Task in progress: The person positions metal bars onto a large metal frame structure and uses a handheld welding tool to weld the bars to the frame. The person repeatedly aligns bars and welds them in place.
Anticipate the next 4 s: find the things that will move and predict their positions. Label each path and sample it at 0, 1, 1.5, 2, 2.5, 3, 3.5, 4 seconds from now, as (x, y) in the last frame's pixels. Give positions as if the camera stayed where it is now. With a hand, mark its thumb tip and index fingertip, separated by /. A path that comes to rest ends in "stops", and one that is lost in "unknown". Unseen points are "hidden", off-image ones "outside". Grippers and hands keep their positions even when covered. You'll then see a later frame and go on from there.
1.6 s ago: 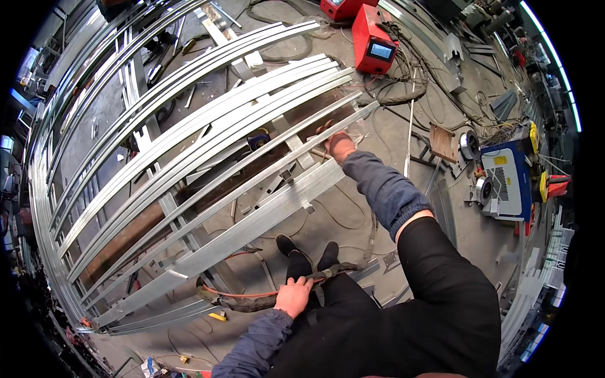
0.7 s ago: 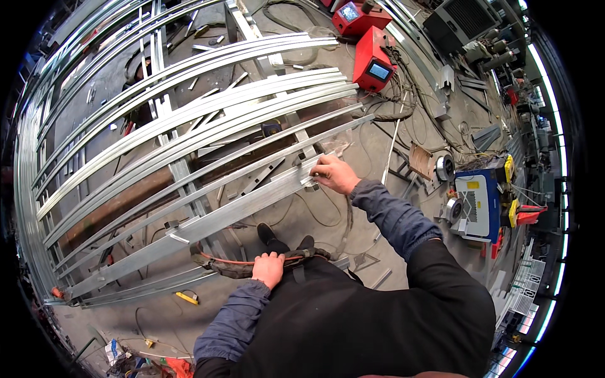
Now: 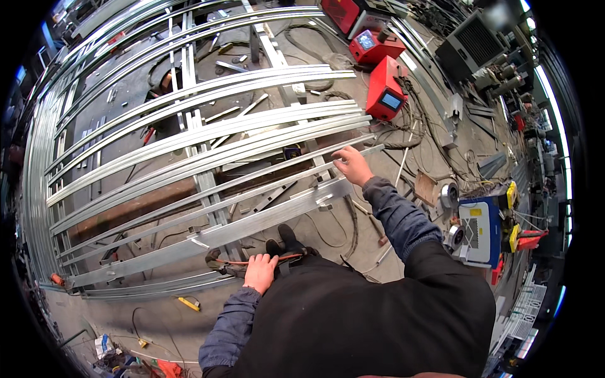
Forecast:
handheld welding gun with sleeved cable: (215, 260) (214, 258) (204, 259) (199, 261) stops
long galvanized metal bar: (216, 207) (216, 207) (216, 207) (146, 216) (136, 201) (165, 178) (218, 143) (195, 223)
left hand: (271, 268)/(276, 257) (254, 279)/(252, 260) (220, 283)/(221, 270) (169, 292)/(168, 282) (157, 272)/(154, 258) (90, 241)/(26, 154) (77, 257)/(66, 252) (117, 270)/(114, 265)
right hand: (335, 162)/(333, 157) (243, 158)/(225, 155) (191, 221)/(182, 214) (185, 216)/(180, 214) (151, 217)/(159, 211) unknown

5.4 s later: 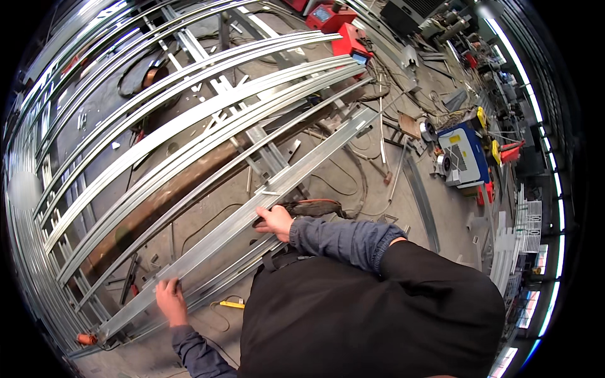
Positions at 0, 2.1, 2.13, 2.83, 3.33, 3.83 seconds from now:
long galvanized metal bar: (241, 224) (237, 230) (238, 229) (234, 232) (243, 227) (228, 249)
long galvanized metal bar: (180, 127) (180, 127) (180, 127) (180, 127) (180, 127) (165, 136)
left hand: (178, 286)/(176, 281) (210, 263)/(209, 253) (210, 264)/(208, 253) (208, 263)/(206, 255) (210, 265)/(207, 257) (224, 270)/(206, 254)
right hand: (257, 207)/(255, 214) (276, 199)/(273, 199) (276, 199)/(273, 199) (275, 203)/(272, 201) (279, 154)/(274, 150) (209, 121)/(197, 113)

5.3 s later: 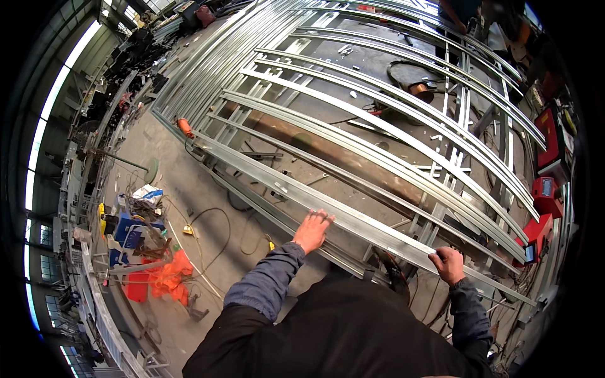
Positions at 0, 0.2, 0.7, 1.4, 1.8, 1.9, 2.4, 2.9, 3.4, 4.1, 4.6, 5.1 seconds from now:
long galvanized metal bar: (350, 216) (352, 221) (355, 223) (386, 240) (391, 244) (391, 244) (386, 241) (372, 238) (364, 230) stops
long galvanized metal bar: (371, 120) (371, 120) (371, 120) (371, 120) (371, 120) (371, 120) (371, 120) (371, 120) (396, 128) (374, 140) (353, 195) (367, 217)
left hand: (323, 234)/(332, 216) (321, 235)/(332, 218) (318, 236)/(328, 220) (335, 232)/(349, 220) (333, 229)/(346, 218) (333, 229)/(346, 218) (332, 230)/(345, 219) (338, 234)/(349, 223) (341, 234)/(352, 223) stops
right hand: (430, 256)/(437, 257) (426, 257)/(434, 257) (420, 257)/(428, 255) (406, 263)/(413, 260) (406, 260)/(413, 260) (406, 260)/(413, 260) (404, 263)/(411, 258) (436, 215)/(440, 208) (431, 164)/(427, 152) (430, 191)/(433, 197) (434, 249)/(438, 247) (429, 252)/(435, 249)

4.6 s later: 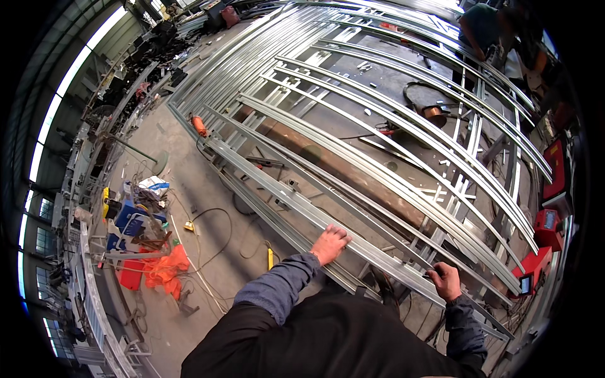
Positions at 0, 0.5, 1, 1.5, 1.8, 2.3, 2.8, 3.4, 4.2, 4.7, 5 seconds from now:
handheld welding gun with sleeved cable: (380, 279) (380, 279) (380, 279) (380, 279) (380, 279) (380, 279) (380, 279) (380, 279) (380, 279) (371, 268) (371, 271)
long galvanized metal bar: (359, 245) (360, 244) (359, 248) (360, 251) (361, 253) (361, 256) (356, 251) (357, 240) (346, 234) (337, 232) (337, 232)
long galvanized metal bar: (354, 212) (363, 233) (364, 236) (363, 244) (364, 248) (365, 250) (359, 246) (356, 235) (348, 230) (340, 229) (340, 229)
left hand: (343, 247)/(351, 237) (343, 246)/(350, 237) (343, 247)/(350, 237) (343, 247)/(350, 238) (342, 247)/(349, 239) (339, 246)/(347, 237) (330, 240)/(342, 228) (325, 234)/(336, 221) (243, 173)/(252, 164) (236, 195)/(240, 177) (246, 242)/(250, 228)
right hand: (429, 272)/(433, 271) (424, 275)/(430, 273) (420, 274)/(426, 272) (422, 280)/(427, 276) (418, 280)/(420, 277) (412, 284)/(416, 279) (407, 292)/(413, 276) (376, 279)/(382, 263) (359, 300)/(366, 293) (380, 274)/(385, 274) (373, 280)/(374, 280)

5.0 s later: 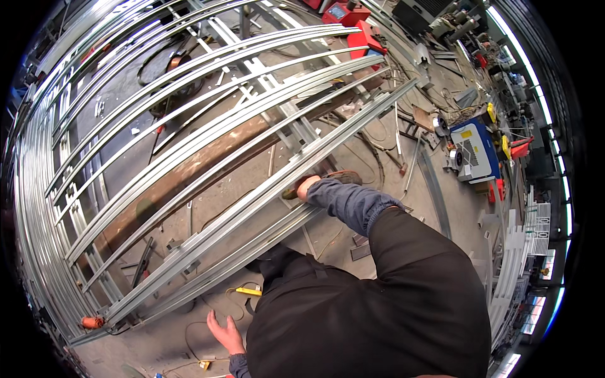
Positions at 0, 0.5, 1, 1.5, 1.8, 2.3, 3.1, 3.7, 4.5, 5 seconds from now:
handheld welding gun with sleeved cable: (290, 192) (263, 213) (264, 212) (259, 225) (245, 244) (230, 290) (127, 299) hidden (81, 274) (84, 307)
left hand: (229, 318)/(212, 310) (266, 261)/(263, 253) (265, 211)/(290, 212) (270, 222)/(280, 217) (270, 238)/(292, 227) (284, 287)/(293, 271) (240, 328)/(228, 305) (104, 367)/(93, 346) unknown
right hand: (301, 192)/(301, 191) (320, 203)/(308, 195) (342, 220)/(321, 210) (374, 209)/(354, 196) (394, 200)/(377, 182) (392, 219)/(357, 215) (189, 354)/(153, 308) unknown

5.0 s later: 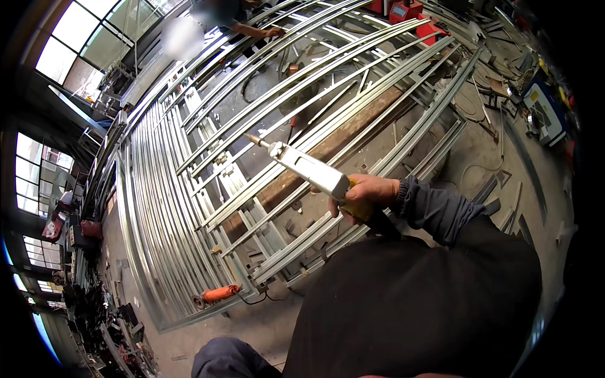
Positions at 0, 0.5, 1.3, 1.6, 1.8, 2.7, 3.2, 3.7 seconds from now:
handheld welding gun with sleeved cable: (317, 175) (290, 224) (297, 221) (314, 194) (325, 185) (296, 230) (287, 263) (288, 283)
left hand: outside/(284, 377) (279, 368)/(268, 367) outside outside (295, 305)/(280, 308) (309, 254)/(301, 248) stops
right hand: (348, 195)/(325, 197) (320, 231)/(302, 224) (326, 230)/(309, 225) (341, 211)/(320, 203) (350, 206)/(329, 195) (318, 240)/(307, 226) (307, 264)/(293, 252) (303, 278)/(293, 271)

